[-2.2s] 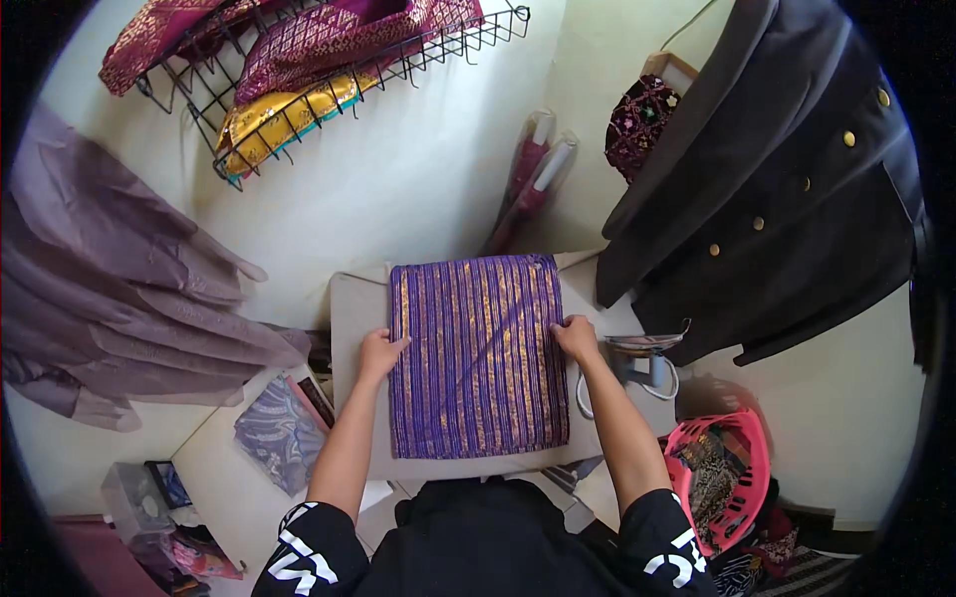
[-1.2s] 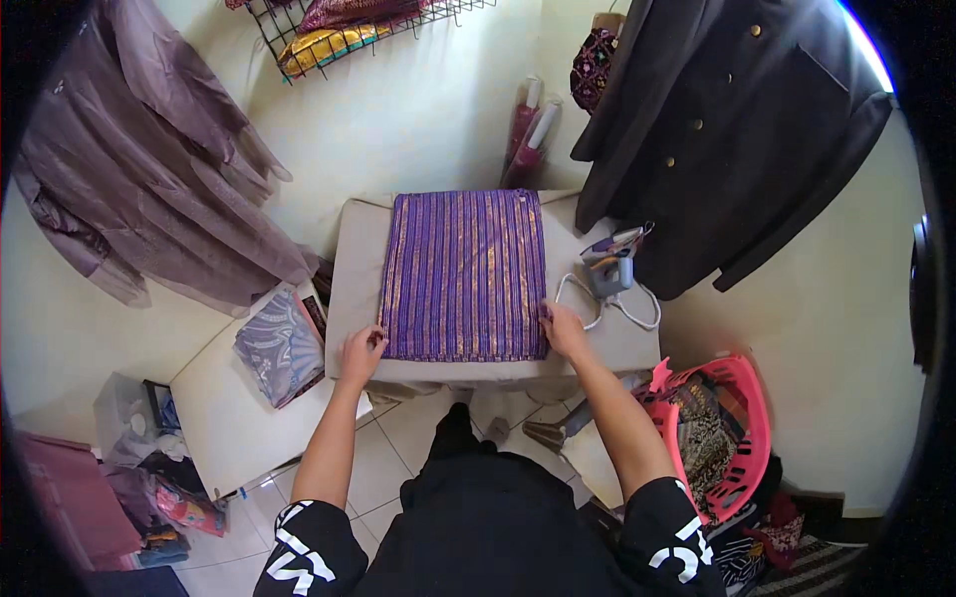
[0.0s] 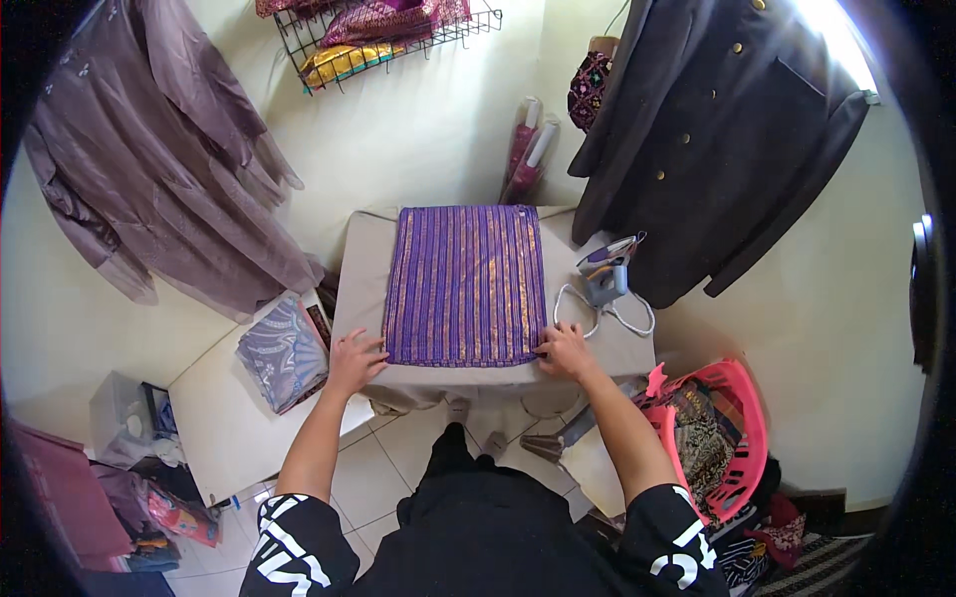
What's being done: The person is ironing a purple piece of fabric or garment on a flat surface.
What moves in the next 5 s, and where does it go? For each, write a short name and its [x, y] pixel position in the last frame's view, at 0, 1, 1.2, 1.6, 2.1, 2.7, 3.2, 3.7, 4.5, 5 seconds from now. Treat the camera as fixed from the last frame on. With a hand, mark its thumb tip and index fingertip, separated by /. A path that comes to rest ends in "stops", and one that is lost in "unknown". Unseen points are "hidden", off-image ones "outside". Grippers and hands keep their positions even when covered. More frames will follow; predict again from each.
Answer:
purple and gold striped cloth: [466, 287] [462, 257] [467, 260] [469, 255] [469, 255] [467, 252] [468, 256] [468, 253] [465, 220] [459, 266]
left hand: [383, 366]/[385, 356] [389, 257]/[386, 256] [398, 252]/[395, 252] [402, 249]/[393, 241] [403, 237]/[396, 231] [400, 242]/[394, 244] [400, 239]/[395, 241] [399, 240]/[394, 246] [394, 200]/[391, 210] [379, 275]/[379, 283]
right hand: [542, 363]/[537, 352] [536, 257]/[541, 254] [538, 252]/[543, 252] [535, 232]/[540, 234] [534, 230]/[541, 229] [532, 242]/[545, 237] [535, 238]/[542, 242] [536, 236]/[549, 240] [536, 188]/[542, 196] [534, 251]/[542, 258]

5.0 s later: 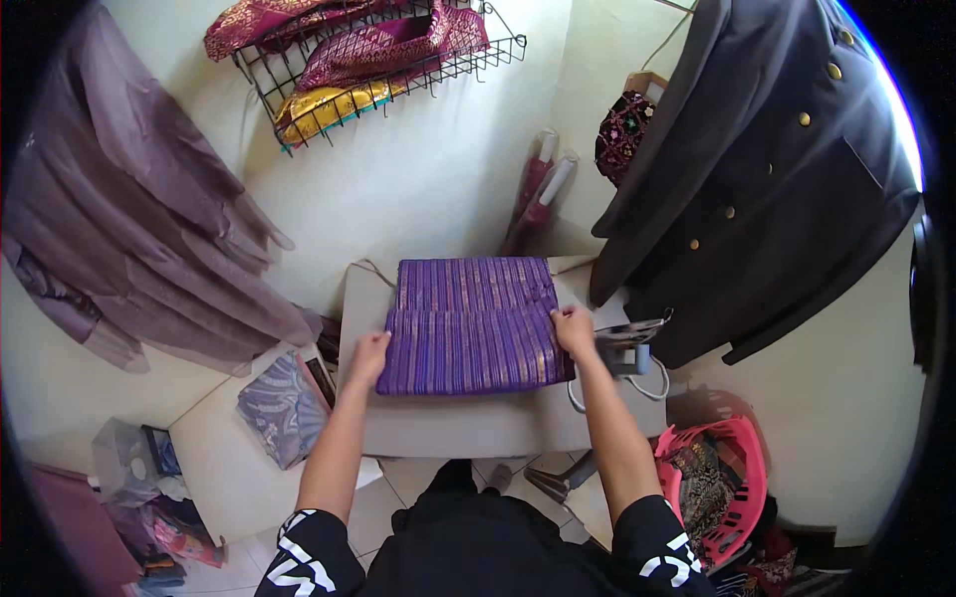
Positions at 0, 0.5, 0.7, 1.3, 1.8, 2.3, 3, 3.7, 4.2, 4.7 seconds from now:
left hand: [390, 331]/[390, 338] [403, 373]/[393, 370] [401, 376]/[389, 372] [405, 339]/[397, 334] [406, 329]/[399, 328] [410, 326]/[401, 327] [441, 366]/[430, 330] [449, 385]/[431, 347] [471, 391]/[459, 351] [509, 396]/[501, 358]
right hand: [555, 312]/[563, 318] [553, 367]/[568, 359] [553, 376]/[566, 363] [551, 332]/[560, 321] [552, 328]/[560, 320] [561, 327]/[571, 320] [512, 364]/[536, 330] [509, 376]/[538, 342] [553, 376]/[571, 356] [623, 356]/[641, 360]

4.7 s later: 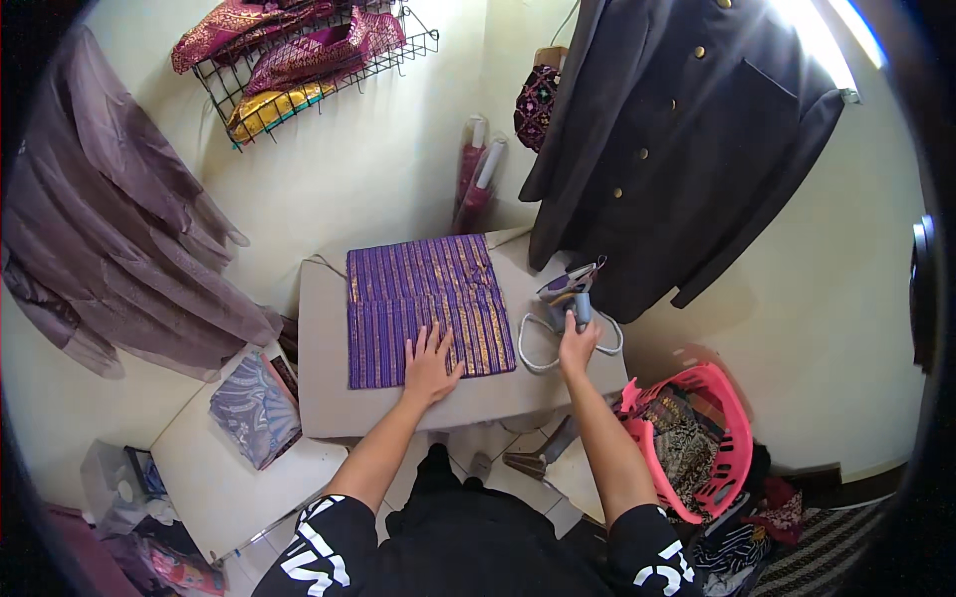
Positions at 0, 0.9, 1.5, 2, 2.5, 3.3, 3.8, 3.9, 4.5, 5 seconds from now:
blue and white clothes iron: [569, 297] [446, 338] [435, 321] [437, 317] [449, 320] [471, 329] [483, 326] [486, 336] [495, 335] [495, 332]
left hand: [459, 365]/[445, 329] [432, 358]/[426, 323] [434, 358]/[426, 322] [435, 358]/[428, 321] [432, 359]/[425, 322] stops
right hand: [567, 312]/[586, 315] [452, 334]/[466, 335] [445, 321]/[460, 324] [446, 316]/[462, 319] [457, 320]/[472, 324] [473, 328]/[489, 332] [486, 324]/[499, 329] [489, 334]/[502, 338] [499, 332]/[512, 338] [497, 330]/[510, 334]

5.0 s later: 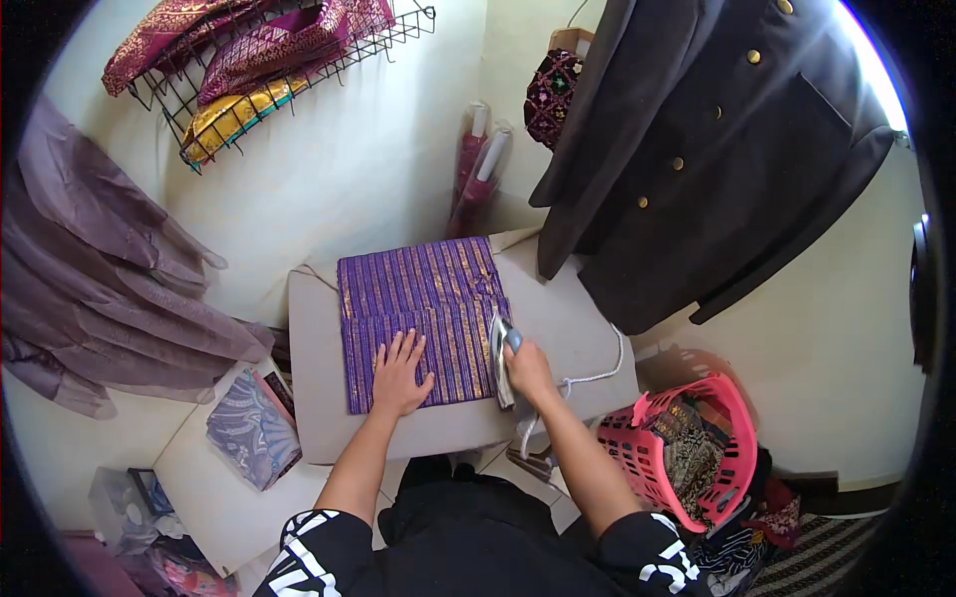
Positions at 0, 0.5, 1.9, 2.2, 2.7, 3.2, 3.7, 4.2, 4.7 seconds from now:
blue and white clothes iron: [505, 358] [487, 346] [439, 376] [427, 352] [412, 356] [399, 369] [384, 379] [372, 379] [369, 372]
left hand: [430, 376]/[421, 337] [431, 375]/[422, 336] [400, 379]/[392, 344] [401, 379]/[392, 345] [400, 378]/[390, 345] [374, 376]/[367, 342] [361, 373]/[355, 339] stops
right hand: [504, 345]/[517, 347] [482, 334]/[496, 336] [432, 362]/[442, 359] [418, 339]/[432, 340] [405, 342]/[421, 343] [392, 356]/[408, 358] [376, 364]/[392, 366] [367, 366]/[382, 362] [361, 358]/[382, 357]

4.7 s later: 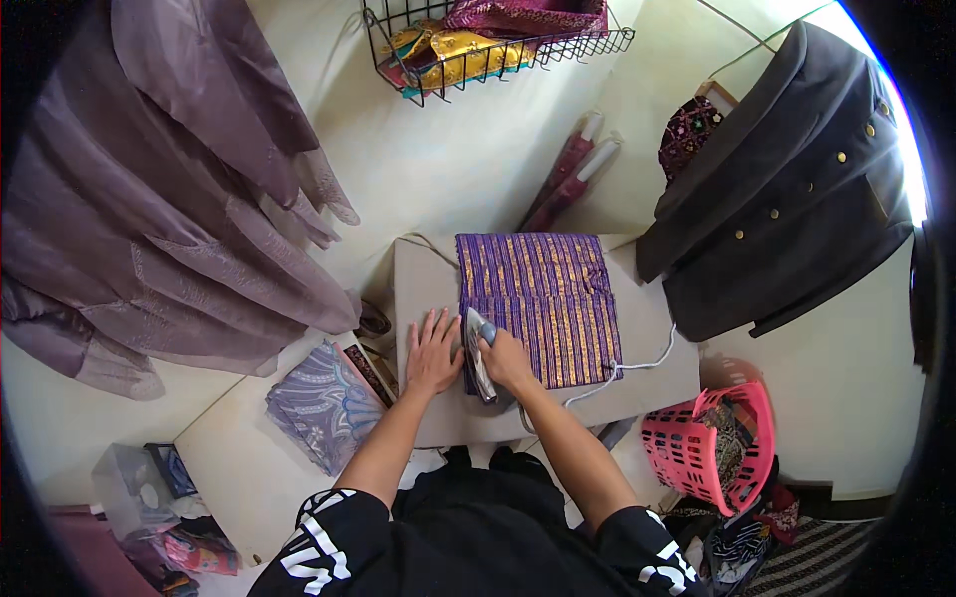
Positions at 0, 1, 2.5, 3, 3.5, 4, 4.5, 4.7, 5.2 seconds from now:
blue and white clothes iron: [481, 354] [486, 363] [545, 353] [574, 344] [592, 348] [601, 345] [603, 342] [604, 332] [603, 329]
left hand: [460, 353]/[457, 317] [462, 354]/[459, 318] [505, 358]/[506, 322] [500, 357]/[503, 321] [519, 347]/[509, 313] [567, 354]/[568, 319] unknown
right hand: [478, 339]/[493, 339] [484, 350]/[498, 352] [546, 342]/[558, 346] [576, 330]/[585, 333] [596, 337]/[604, 340] [604, 331]/[611, 335] [608, 329]/[614, 336] [608, 321]/[615, 325] [606, 319]/[612, 323]

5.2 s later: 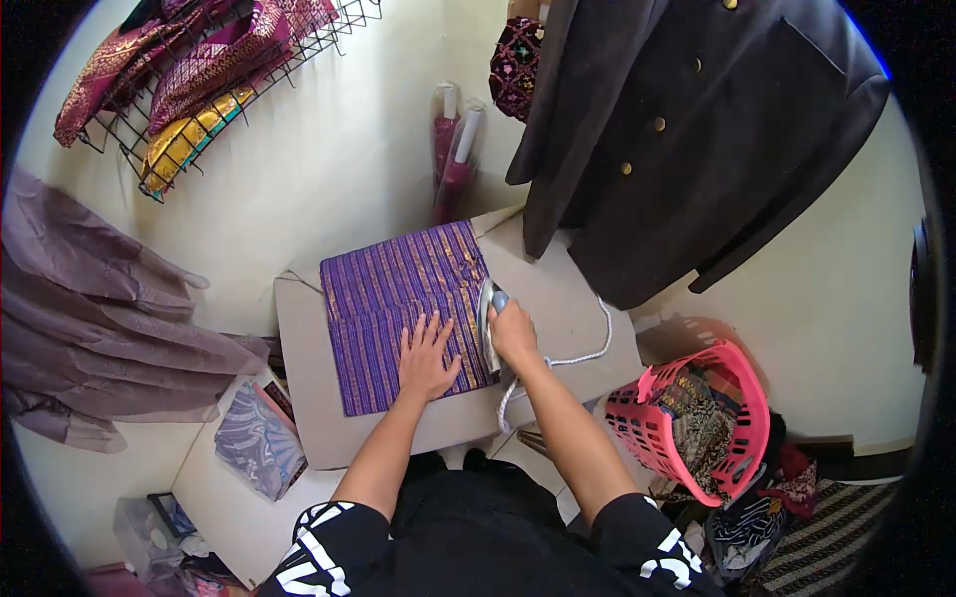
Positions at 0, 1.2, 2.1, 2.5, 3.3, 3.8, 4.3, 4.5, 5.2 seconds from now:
blue and white clothes iron: [493, 324] [457, 329] [439, 362] [431, 346] [408, 343] [399, 353] [399, 371] [390, 367] [376, 378]
left hand: [458, 359]/[450, 320] [426, 361]/[416, 326] unknown
right hand: [492, 313]/[507, 314] [448, 317]/[466, 317] [431, 353]/[449, 345] [421, 334]/[439, 330] [398, 334]/[414, 328] [389, 343]/[407, 337] [389, 362]/[408, 354] [380, 357]/[398, 352] [367, 368]/[387, 363]

